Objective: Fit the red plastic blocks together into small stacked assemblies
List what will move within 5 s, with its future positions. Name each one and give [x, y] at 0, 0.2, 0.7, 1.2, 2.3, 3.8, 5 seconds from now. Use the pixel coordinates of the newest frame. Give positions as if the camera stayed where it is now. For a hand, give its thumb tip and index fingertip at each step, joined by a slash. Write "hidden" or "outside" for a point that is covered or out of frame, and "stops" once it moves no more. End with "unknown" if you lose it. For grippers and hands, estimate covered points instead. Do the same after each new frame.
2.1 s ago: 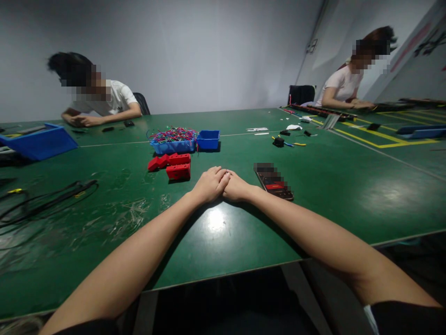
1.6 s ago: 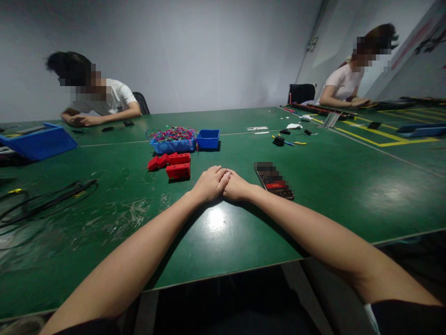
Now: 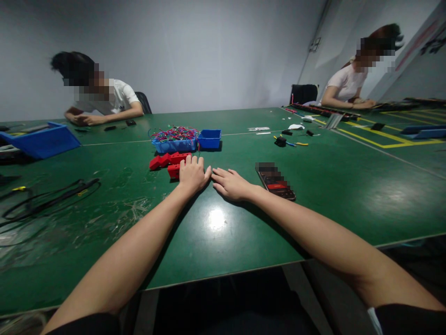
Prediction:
red U-shaped plastic block: [186, 164] [186, 163] [214, 162] [216, 166] [224, 168] stops
left hand: [209, 168]/[203, 163] [208, 168]/[202, 164] [223, 178]/[226, 176] [218, 170]/[212, 169] [232, 185]/[228, 175] [219, 169]/[219, 174] [218, 166]/[217, 175]
right hand: [213, 186]/[208, 175] [213, 186]/[208, 175] [225, 178]/[221, 171] [221, 178]/[221, 170] [225, 166]/[226, 170] stops

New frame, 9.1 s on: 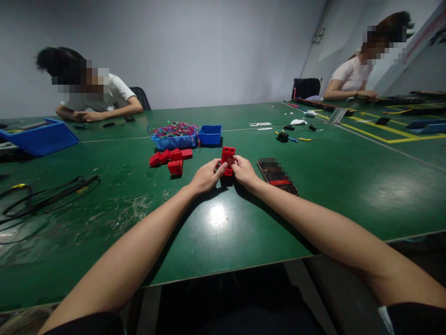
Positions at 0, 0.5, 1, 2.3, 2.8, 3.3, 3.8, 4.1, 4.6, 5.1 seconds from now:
left hand: [224, 163]/[225, 166] [233, 176]/[226, 163] [229, 170]/[221, 158] [219, 167]/[213, 151] [232, 173]/[223, 156] [237, 185]/[230, 158] [228, 167]/[221, 154] [227, 165]/[220, 155] [219, 169]/[218, 161] unknown
right hand: [227, 160]/[225, 164] [226, 160]/[226, 160] [226, 162]/[227, 156] [225, 170]/[224, 164] [225, 174]/[222, 162] [222, 173]/[221, 165] [224, 169]/[222, 165] [224, 168]/[223, 162] [225, 169]/[228, 157] [223, 172]/[224, 162]

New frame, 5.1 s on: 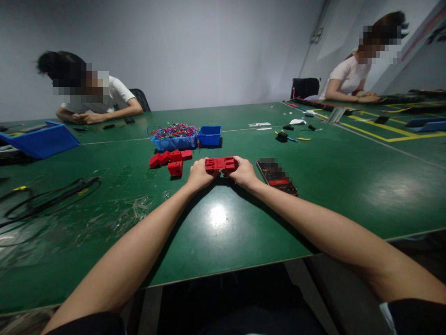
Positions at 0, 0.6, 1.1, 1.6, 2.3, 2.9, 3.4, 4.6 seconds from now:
red U-shaped plastic block: [221, 165] [222, 166] [224, 164] [225, 163] [221, 162] [212, 168] [214, 166] [229, 165]
right hand: [223, 172]/[224, 162] [224, 174]/[224, 160] [223, 172]/[227, 160] [224, 173]/[226, 161] [222, 172]/[220, 159] [220, 176]/[213, 165] [212, 181]/[212, 165] [230, 161]/[231, 154]

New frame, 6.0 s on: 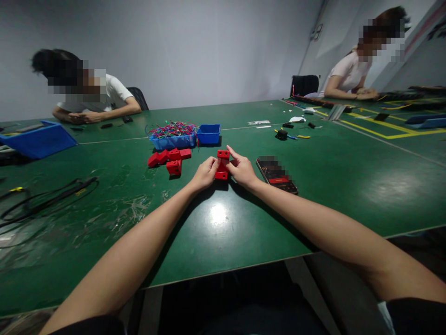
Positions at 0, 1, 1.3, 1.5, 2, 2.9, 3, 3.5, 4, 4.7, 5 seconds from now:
left hand: [220, 159]/[220, 167] [219, 161]/[219, 171] [218, 161]/[219, 170] [218, 161]/[219, 170] [218, 161]/[220, 170] [218, 161]/[219, 170] [218, 161]/[219, 170] [218, 161]/[219, 170] [219, 161]/[219, 170] [219, 160]/[219, 171] [212, 154]/[213, 165]

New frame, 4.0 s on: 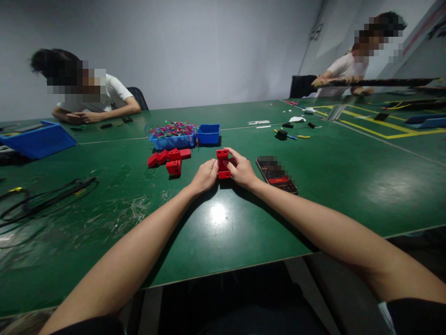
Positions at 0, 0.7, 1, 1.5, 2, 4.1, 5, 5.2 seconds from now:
flat red plastic block: [157, 159] [157, 159] [157, 159] hidden hidden hidden [205, 154] [207, 158]
left hand: [219, 162]/[219, 170] [218, 160]/[219, 171] [212, 154]/[213, 165] [151, 133]/[158, 136] unknown

